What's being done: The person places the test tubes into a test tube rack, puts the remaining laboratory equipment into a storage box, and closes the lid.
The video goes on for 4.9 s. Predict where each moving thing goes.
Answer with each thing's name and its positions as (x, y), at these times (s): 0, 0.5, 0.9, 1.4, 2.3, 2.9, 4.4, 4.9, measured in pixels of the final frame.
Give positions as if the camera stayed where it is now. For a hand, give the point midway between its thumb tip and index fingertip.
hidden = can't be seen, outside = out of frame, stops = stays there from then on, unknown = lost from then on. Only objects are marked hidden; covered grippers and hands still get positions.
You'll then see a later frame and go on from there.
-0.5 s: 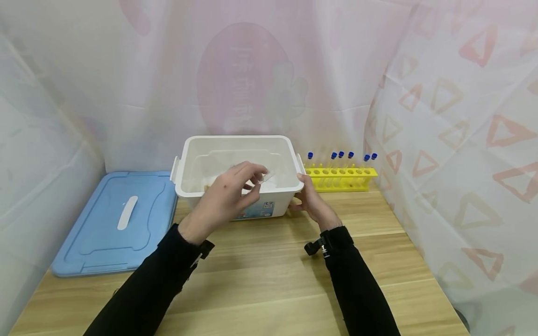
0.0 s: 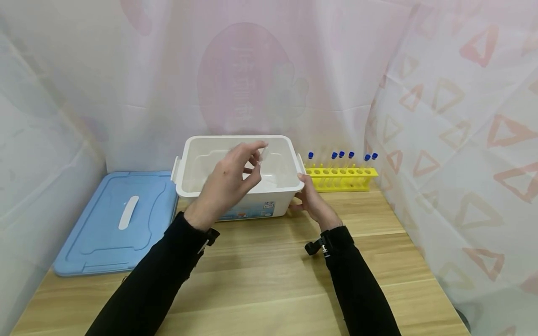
clear plastic dropper: (260, 157) (259, 162) (259, 173) hidden hidden hidden hidden hidden
left hand: (254, 156) (254, 158) (252, 164) (248, 177) (245, 185) (238, 182) (145, 168) (131, 178)

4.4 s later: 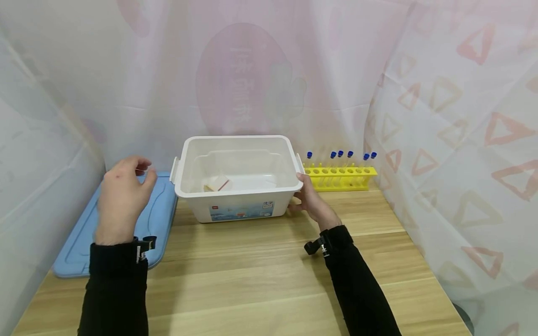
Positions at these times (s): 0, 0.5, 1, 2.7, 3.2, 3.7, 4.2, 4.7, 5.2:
blue box lid with white handle: (121, 221) (121, 221) (121, 221) hidden (124, 215) (124, 203) (123, 190) (119, 172) (118, 153)
left hand: (144, 169) (130, 179) (124, 191) unknown

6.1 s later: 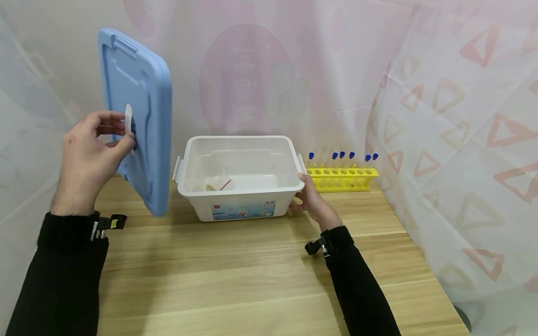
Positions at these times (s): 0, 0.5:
blue box lid with white handle: (139, 122) (155, 112)
left hand: (121, 126) (135, 116)

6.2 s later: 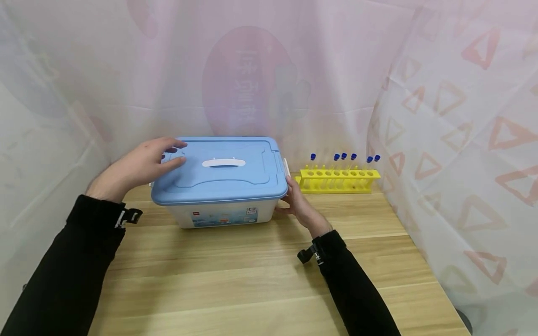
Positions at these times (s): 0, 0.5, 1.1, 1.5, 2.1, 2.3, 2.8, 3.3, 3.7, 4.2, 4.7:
blue box lid with white handle: (221, 170) (221, 170) (221, 170) (221, 170) (227, 168) (231, 165) (236, 163) stops
white plastic storage box: (222, 189) (222, 189) (222, 189) (222, 189) (227, 187) (232, 184) (236, 182) stops

